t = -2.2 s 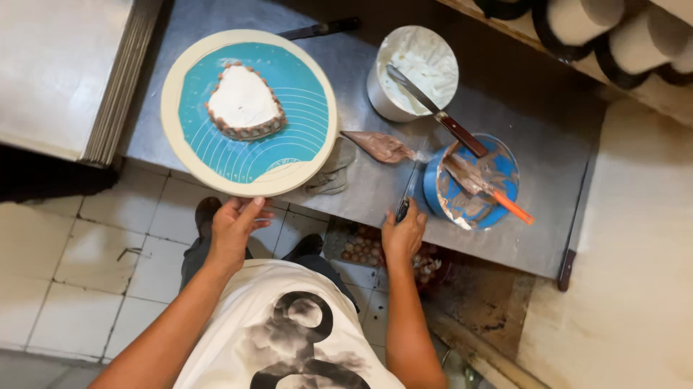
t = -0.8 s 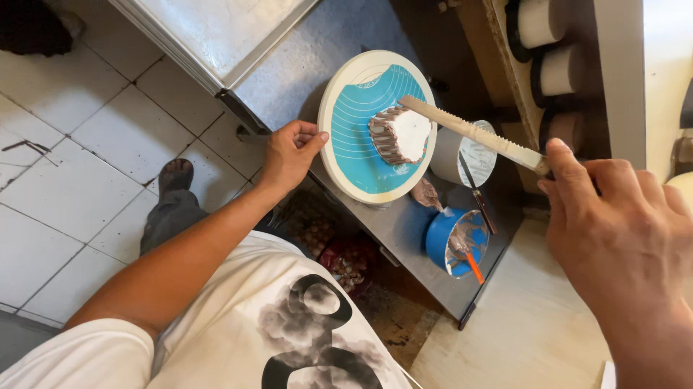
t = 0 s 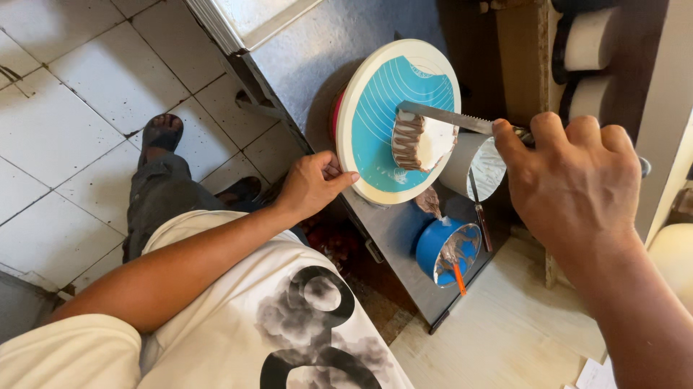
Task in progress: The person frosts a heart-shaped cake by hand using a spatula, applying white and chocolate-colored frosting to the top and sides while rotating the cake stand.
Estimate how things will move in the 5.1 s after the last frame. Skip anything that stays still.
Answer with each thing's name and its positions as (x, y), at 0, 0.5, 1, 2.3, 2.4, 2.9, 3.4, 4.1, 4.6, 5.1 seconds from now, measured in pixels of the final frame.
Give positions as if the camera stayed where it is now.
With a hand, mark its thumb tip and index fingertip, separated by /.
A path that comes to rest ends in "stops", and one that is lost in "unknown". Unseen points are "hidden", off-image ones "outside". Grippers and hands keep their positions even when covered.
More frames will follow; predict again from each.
heart-shaped frosted cake: (424, 140) (424, 140) (422, 137) (416, 133) (416, 132) (418, 126) stops
long serrated knife with black handle: (493, 128) (489, 143) (480, 163) (474, 154) (474, 158) (472, 153) (478, 155) (476, 167) (474, 164) (474, 141)
left hand: (356, 177)/(338, 180) (354, 168)/(339, 170) (353, 167)/(336, 170) (353, 169)/(333, 173) (353, 164)/(335, 168) (351, 161)/(332, 165) (350, 151)/(335, 153) (347, 137)/(334, 141) (348, 127)/(336, 131) (349, 163)/(330, 166)
right hand: (537, 142)/(505, 122) (535, 155)/(506, 139) (529, 170)/(503, 167) (514, 151)/(504, 165) (511, 155)/(504, 167) (514, 152)/(492, 153) (505, 148)/(498, 153) (513, 164)/(492, 165) (515, 170)/(488, 163) (523, 147)/(490, 142)

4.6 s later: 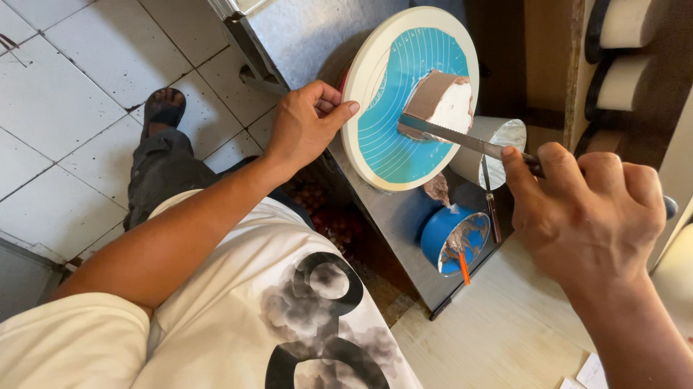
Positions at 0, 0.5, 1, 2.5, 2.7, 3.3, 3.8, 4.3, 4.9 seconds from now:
heart-shaped frosted cake: (437, 107) (435, 105) (431, 106) (428, 119) (427, 115) (430, 118) stops
long serrated knife with black handle: (496, 151) (498, 125) (487, 124) (481, 139) (486, 141) (499, 118) (504, 110) (495, 126) (515, 115)
left hand: (355, 106)/(342, 110) (355, 145)/(335, 149) (359, 141)/(333, 149) (356, 155)/(336, 157) (355, 139)/(333, 145) (354, 150)/(332, 153) (356, 157)/(334, 161) stops
right hand: (544, 159)/(512, 150) (556, 133)/(517, 127) (534, 123)/(507, 127) (510, 131)/(502, 140) (509, 132)/(507, 143) (530, 121)/(525, 125) (539, 111)/(532, 120) (529, 129)/(525, 139) (547, 122)/(542, 123)

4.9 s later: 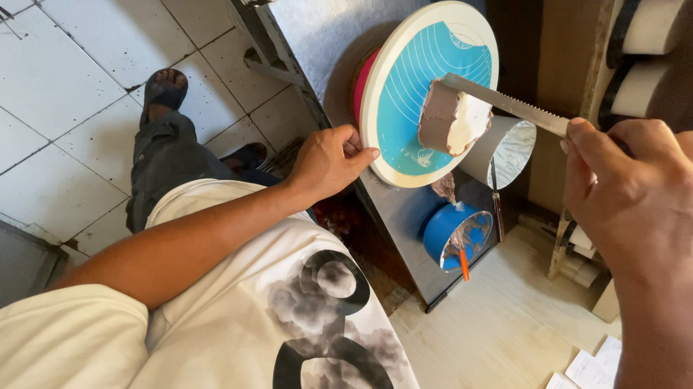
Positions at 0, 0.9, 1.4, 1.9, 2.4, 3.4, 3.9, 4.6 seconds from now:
white cake turntable with blue mat: (430, 95) (429, 95) (431, 96) (433, 98) (441, 98) (441, 98) (443, 109) (438, 108)
heart-shaped frosted cake: (455, 117) (455, 117) (458, 118) (468, 125) (481, 137) (481, 137) (484, 135) (484, 127)
long serrated knife with black handle: (544, 120) (521, 143) (517, 165) (529, 278) (440, 282) (432, 275) (433, 256) (433, 209)
left hand: (376, 153)/(353, 157) (376, 152)/(352, 156) (376, 141)/(356, 146) (351, 139)/(354, 141) (395, 254)/(405, 253) (357, 207)/(361, 188) (382, 180)/(373, 180) (375, 157)/(366, 159)
right hand: (576, 130)/(571, 131) (550, 140)/(553, 163) (544, 160)/(548, 185) (534, 296)/(538, 288) (416, 291)/(432, 293) (398, 294)/(418, 292) (423, 279)/(433, 276) (430, 234)/(437, 230)

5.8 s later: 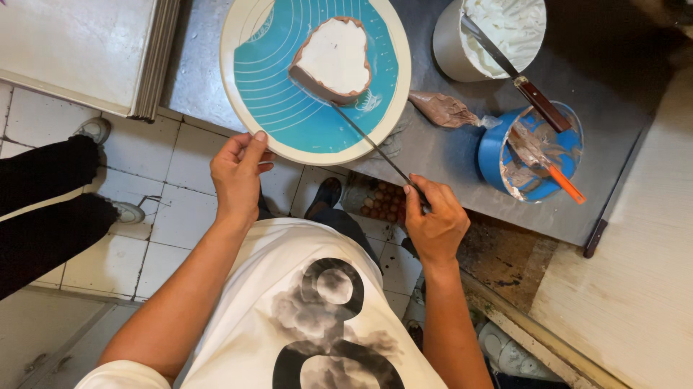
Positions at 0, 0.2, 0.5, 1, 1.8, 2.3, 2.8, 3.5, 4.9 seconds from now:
white cake turntable with blue mat: (315, 67) (314, 69) (314, 67) (315, 68) (315, 69) (314, 69) (314, 69) (314, 69) (303, 59)
heart-shaped frosted cake: (332, 61) (330, 64) (333, 69) (329, 68) (329, 69) (327, 69) (319, 72) (318, 58) (307, 55)
long serrated knife with black handle: (384, 158) (385, 159) (385, 160) (382, 152) (391, 152) (392, 156) (385, 158) (388, 143) (479, 259)
left hand: (265, 138)/(266, 143) (272, 144)/(272, 150) (275, 145)/(273, 152) (264, 137)/(261, 141) (287, 153)/(282, 156) (288, 156)/(284, 160) (264, 139)/(263, 145) (268, 144)/(263, 146) (302, 175)/(304, 172)
right hand: (408, 185)/(410, 177) (409, 185)/(411, 178) (408, 183)/(409, 175) (406, 171)/(407, 164) (414, 172)/(414, 165) (416, 181)/(418, 174) (410, 177)/(411, 170) (413, 163)/(414, 156) (471, 278)/(470, 275)

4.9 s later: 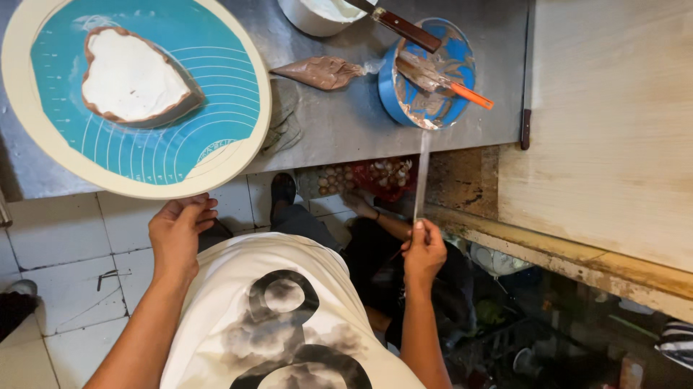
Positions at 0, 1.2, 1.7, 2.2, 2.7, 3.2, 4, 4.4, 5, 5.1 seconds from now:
white cake turntable with blue mat: (135, 84) (148, 90) (147, 87) (152, 91) (161, 86) (159, 86) (153, 90) (145, 93) (129, 102) (129, 104)
heart-shaped frosted cake: (137, 78) (147, 80) (157, 60) (166, 72) (174, 68) (170, 72) (158, 79) (143, 83) (117, 95) (113, 96)
long serrated knife with black handle: (420, 200) (411, 160) (415, 70) (26, 157) (21, 173) (39, 148) (38, 126) (22, 111) (10, 100) (7, 103)
left hand: (204, 203)/(206, 197) (184, 210)/(184, 200) (82, 185)/(88, 177) (7, 146)/(35, 143) (21, 120)/(24, 116) (24, 121)/(26, 119) (25, 132)/(28, 127) (32, 144)/(32, 141) (71, 177)/(67, 174) (82, 185)/(79, 181)
right hand: (420, 221)/(419, 218) (386, 201)/(394, 190) (409, 146)/(434, 120) (8, 137)/(23, 148) (5, 158)/(13, 165) (18, 131)/(32, 137) (9, 95)/(27, 112) outside/(13, 100) outside/(0, 90) outside

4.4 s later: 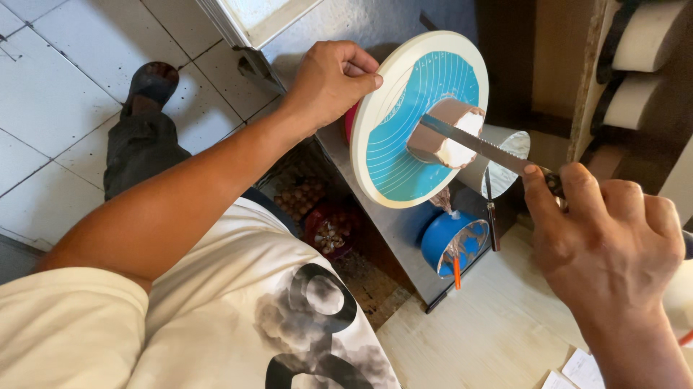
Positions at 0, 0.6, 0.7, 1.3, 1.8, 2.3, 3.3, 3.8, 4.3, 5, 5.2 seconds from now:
long serrated knife with black handle: (512, 163) (515, 154) (514, 154) (512, 152) (505, 153) (502, 162) (463, 278) (426, 317) (422, 287) (399, 296) (412, 280)
left hand: (380, 81)/(377, 75) (362, 118)/(358, 109) (357, 127)/(354, 119) (337, 172)/(348, 171) (350, 199)/(360, 203) (354, 215)/(377, 207) (320, 214)/(339, 197) (326, 231)/(343, 213) (330, 228)/(345, 208) (351, 247)/(364, 234) (381, 291)/(399, 281)
right hand: (571, 183)/(534, 172) (561, 163)/(539, 166) (556, 160)/(539, 165) (564, 163)/(535, 162) (549, 159)/(528, 162) (539, 166)/(526, 175) (433, 289)/(448, 291) (401, 322)/(420, 327) (391, 301)/(412, 299) (371, 307)/(380, 305) (386, 300)/(395, 294)

